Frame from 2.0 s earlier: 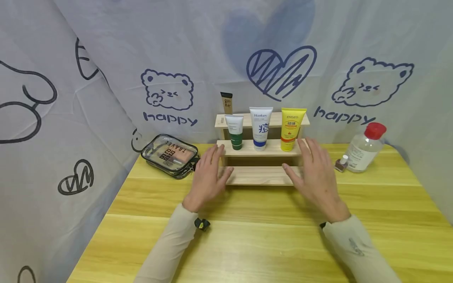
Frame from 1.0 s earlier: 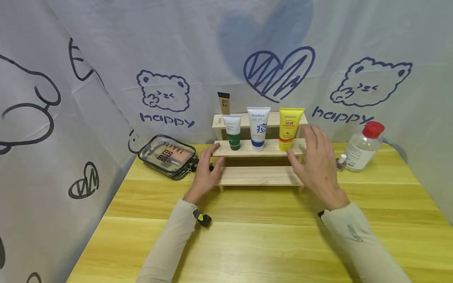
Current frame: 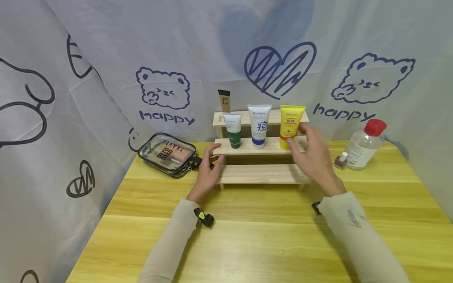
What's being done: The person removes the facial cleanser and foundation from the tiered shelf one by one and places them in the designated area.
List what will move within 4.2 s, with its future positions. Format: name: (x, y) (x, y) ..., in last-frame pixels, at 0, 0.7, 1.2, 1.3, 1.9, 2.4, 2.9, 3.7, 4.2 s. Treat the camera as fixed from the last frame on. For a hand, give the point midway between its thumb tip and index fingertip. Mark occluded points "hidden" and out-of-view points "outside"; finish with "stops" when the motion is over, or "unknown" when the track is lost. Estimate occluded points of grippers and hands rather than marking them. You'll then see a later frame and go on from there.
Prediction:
yellow cleanser tube: (290, 126) (289, 126) (290, 128) (293, 129) (308, 137) (316, 144) (325, 156) (322, 178) (320, 185)
right hand: (288, 131) (284, 129) (285, 129) (287, 131) (301, 139) (310, 146) (317, 158) (317, 176) (316, 184)

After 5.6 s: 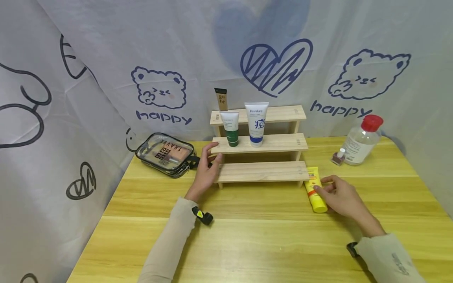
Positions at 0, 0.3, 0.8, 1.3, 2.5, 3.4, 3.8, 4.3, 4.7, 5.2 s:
white and blue cleanser tube: (256, 123) (256, 123) (256, 123) (256, 123) (256, 123) (256, 123) (256, 124) (256, 124) (258, 128) (268, 133)
right hand: (311, 183) (312, 183) (314, 175) (306, 161) (275, 130) (260, 118) (255, 119) (253, 121) (254, 124) (264, 128)

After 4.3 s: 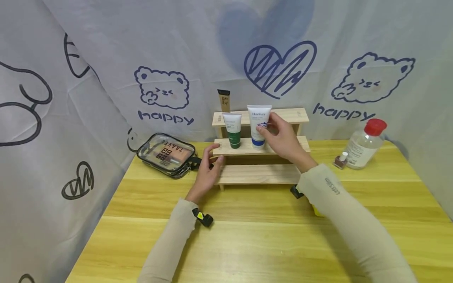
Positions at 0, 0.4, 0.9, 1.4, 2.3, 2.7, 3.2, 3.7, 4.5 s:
white and blue cleanser tube: (258, 126) (260, 130) (271, 135) (280, 140) (300, 145) (311, 149) (325, 155) (334, 165) (339, 180)
right hand: (256, 122) (256, 126) (266, 130) (275, 133) (294, 135) (304, 138) (318, 145) (325, 153) (331, 166)

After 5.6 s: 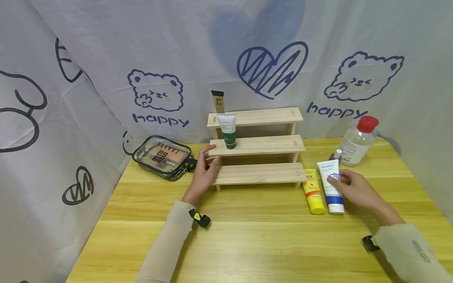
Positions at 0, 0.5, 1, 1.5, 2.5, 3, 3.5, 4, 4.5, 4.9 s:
right hand: (324, 172) (324, 177) (328, 179) (326, 181) (325, 175) (324, 174) (319, 166) (295, 152) (274, 142) (259, 137)

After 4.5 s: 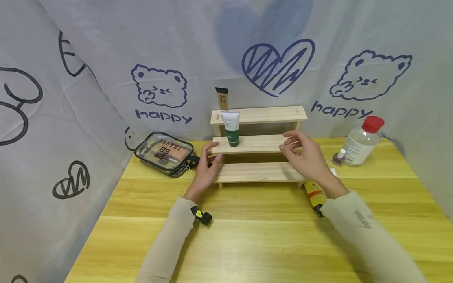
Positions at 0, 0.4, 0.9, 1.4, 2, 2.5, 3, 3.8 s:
white and green cleanser tube: (232, 129) (232, 129) (232, 129) (232, 129) (232, 129) (231, 129) (238, 129) (249, 134)
right hand: (277, 141) (262, 136) (246, 132) (234, 126) (230, 127) (230, 129) (235, 128) (247, 133)

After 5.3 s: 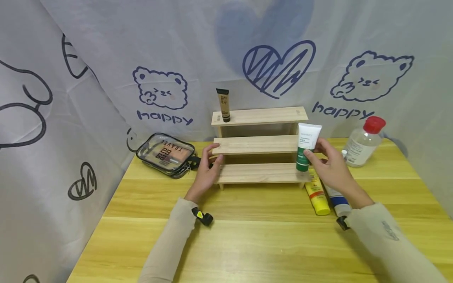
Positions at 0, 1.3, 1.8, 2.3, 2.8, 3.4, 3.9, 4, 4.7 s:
white and green cleanser tube: (306, 146) (344, 167) (352, 175) (352, 185) (351, 190) (353, 194) (353, 194) (353, 194) hidden
right hand: (301, 145) (336, 162) (346, 169) (347, 177) (349, 180) (351, 170) (331, 158) (327, 156) (298, 140)

